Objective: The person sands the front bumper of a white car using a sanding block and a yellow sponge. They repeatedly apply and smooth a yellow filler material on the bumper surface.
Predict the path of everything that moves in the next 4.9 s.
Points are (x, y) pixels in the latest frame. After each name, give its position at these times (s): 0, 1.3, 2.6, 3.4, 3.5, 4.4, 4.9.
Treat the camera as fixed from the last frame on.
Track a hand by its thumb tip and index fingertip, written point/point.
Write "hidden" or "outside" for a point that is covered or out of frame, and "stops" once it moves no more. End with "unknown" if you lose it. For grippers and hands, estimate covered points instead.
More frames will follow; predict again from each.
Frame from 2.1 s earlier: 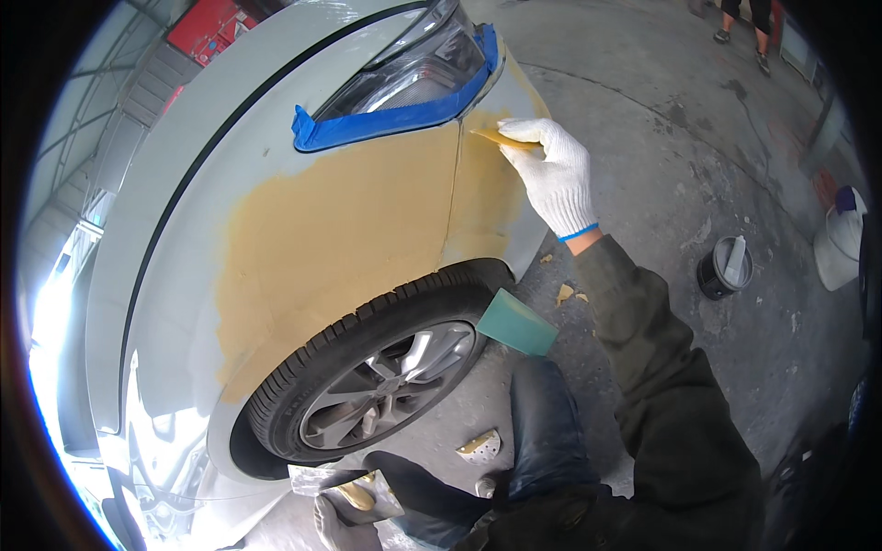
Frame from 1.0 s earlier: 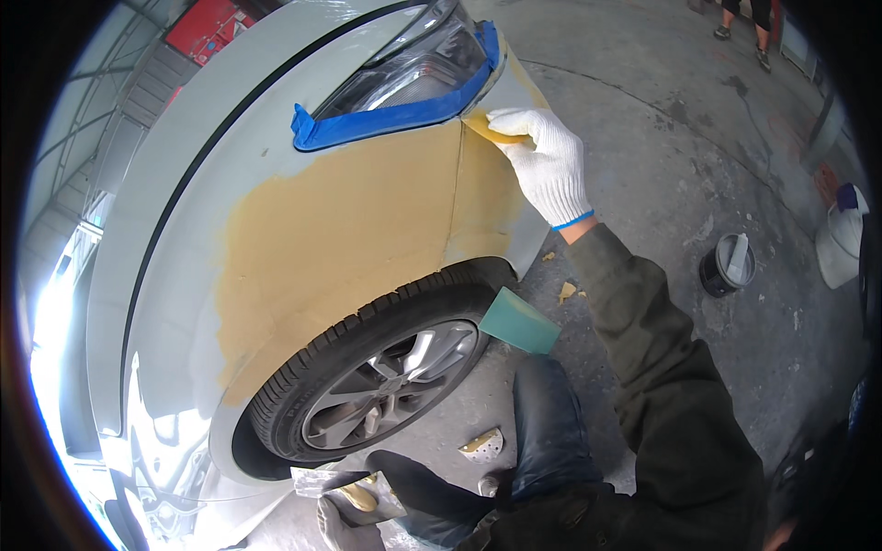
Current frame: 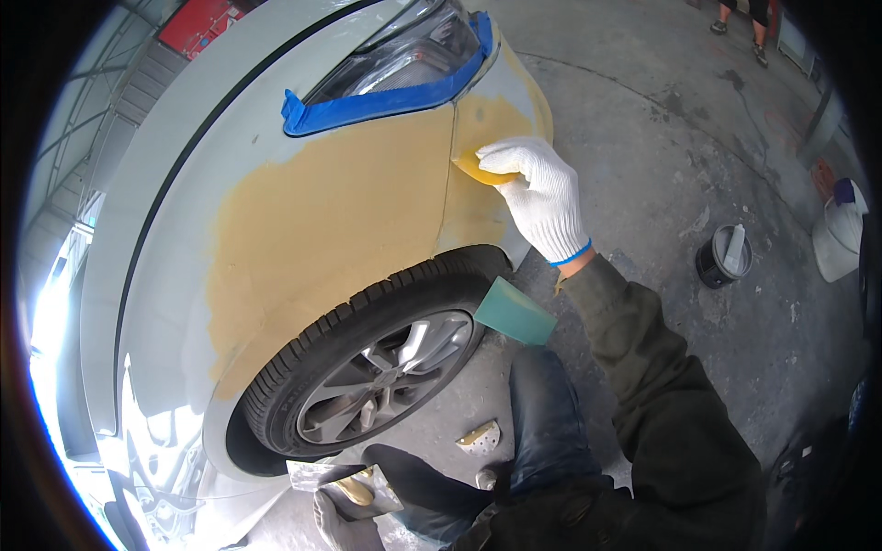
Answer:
yellow plastic filler spreader: (484, 169) (470, 244) (506, 132) (485, 200) (481, 211) (509, 160) (496, 118)
metal putty blades with filler: (350, 489) (343, 494) (336, 492) stops
left hand: (309, 496)/(332, 474) (309, 500)/(336, 492) stops
right hand: (497, 175)/(491, 164) (487, 261)/(476, 252) (499, 114)/(502, 105) (479, 185)/(484, 167) (478, 192)/(484, 174) (510, 142)/(517, 127) (490, 99)/(496, 86)

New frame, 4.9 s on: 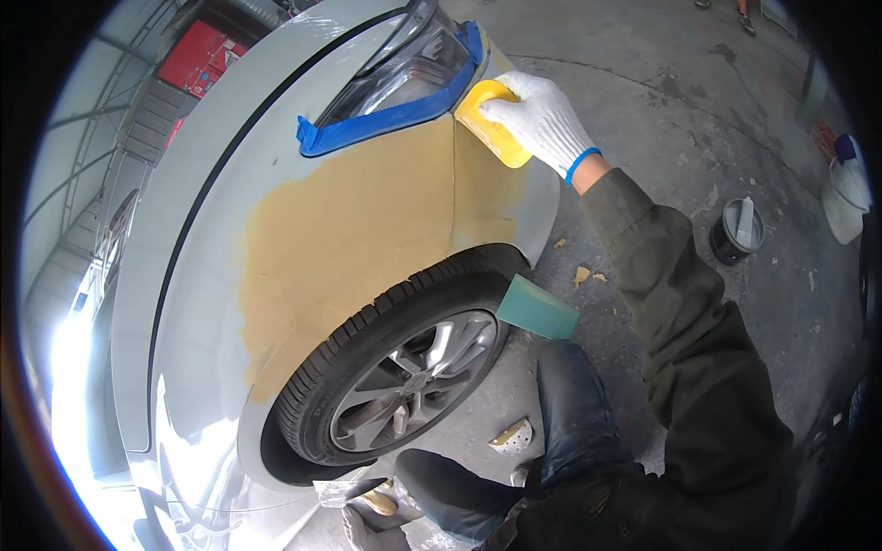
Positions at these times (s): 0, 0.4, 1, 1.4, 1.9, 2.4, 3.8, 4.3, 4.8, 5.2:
yellow plastic filler spreader: (493, 121) (493, 124) (504, 106) (508, 118) (489, 105) (511, 90) (460, 266) (423, 287) (414, 290) (350, 346)
metal putty blades with filler: (369, 500) (369, 500) (370, 497) (379, 492) (386, 491) (390, 491) (398, 504) stops
left hand: (340, 509)/(369, 500) (341, 509)/(370, 500) (343, 508)/(371, 498) (352, 506)/(374, 484) (356, 506)/(379, 492) (357, 504)/(383, 497) (360, 522)/(375, 511) stops
right hand: (486, 104)/(490, 92) (484, 109)/(489, 97) (503, 105)/(508, 91) (509, 120)/(507, 105) (498, 103)/(491, 92) (507, 99)/(507, 86) (457, 269)/(457, 255) (419, 291)/(416, 273) (410, 293)/(404, 277) (352, 350)/(342, 337)

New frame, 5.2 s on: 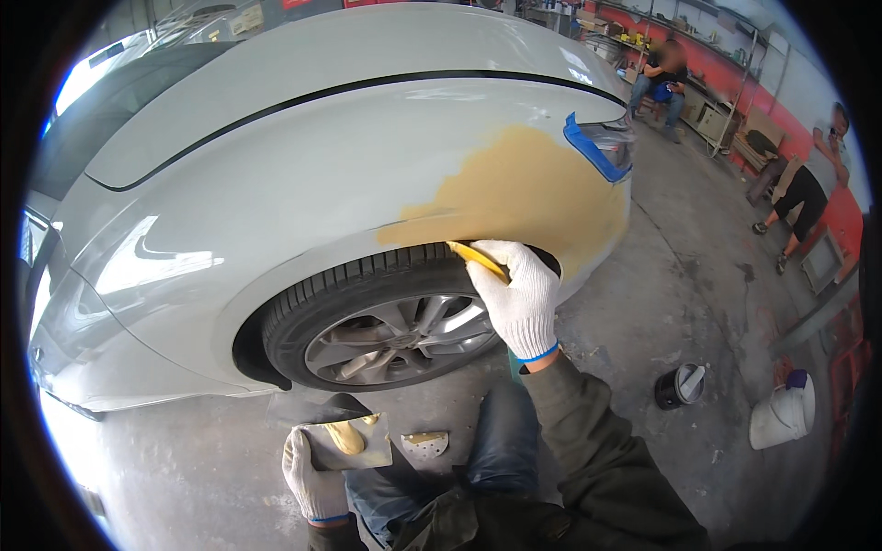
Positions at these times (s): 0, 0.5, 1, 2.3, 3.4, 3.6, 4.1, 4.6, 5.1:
yellow plastic filler spreader: (478, 260) (469, 346) (485, 358) (480, 371) (469, 205) (431, 204) (464, 202) (421, 204) (428, 223)
metal putty blades with filler: (339, 437) (378, 387) (381, 381) (330, 374) (141, 341) (141, 312) (142, 308) (140, 311) (137, 299)
left hand: (291, 436)/(307, 432) (318, 381)/(336, 374) (322, 373)/(335, 363) (265, 389)/(288, 375) (96, 255)/(124, 304) (103, 226)/(126, 280) (106, 218)/(126, 265) stops
right hand: (476, 264)/(481, 249) (471, 339)/(467, 321) (487, 347)/(482, 331) (478, 368)/(483, 350) (459, 223)/(478, 196) (430, 226)/(453, 200) (438, 226)/(467, 199) (401, 228)/(430, 191) (407, 246)/(435, 213)

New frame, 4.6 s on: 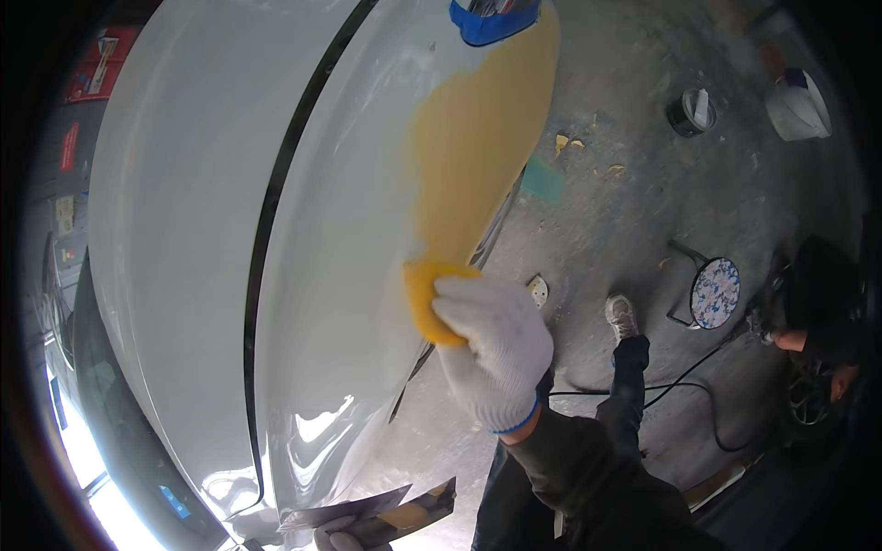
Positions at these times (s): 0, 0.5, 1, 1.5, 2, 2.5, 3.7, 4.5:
yellow plastic filler spreader: (436, 300) (461, 314) (440, 297) (452, 254) (417, 361) (460, 258) (454, 327) (526, 300)
metal putty blades with filler: (386, 515) (378, 516) (377, 514) (375, 514) (371, 509) (375, 507) (375, 510) (405, 503)
left hand: (325, 535)/(346, 517) (327, 535)/(342, 517) (318, 541)/(341, 514) (318, 538)/(343, 515) (318, 529)/(340, 512) (326, 527)/(347, 515) (351, 515)/(345, 513) (376, 511)/(373, 508)
right hand: (439, 324)/(440, 304) (464, 339)/(467, 318) (453, 301)/(456, 285) (466, 262)/(469, 242) (433, 379)/(423, 361) (458, 280)/(469, 264) (455, 338)/(461, 332) (526, 294)/(527, 282)

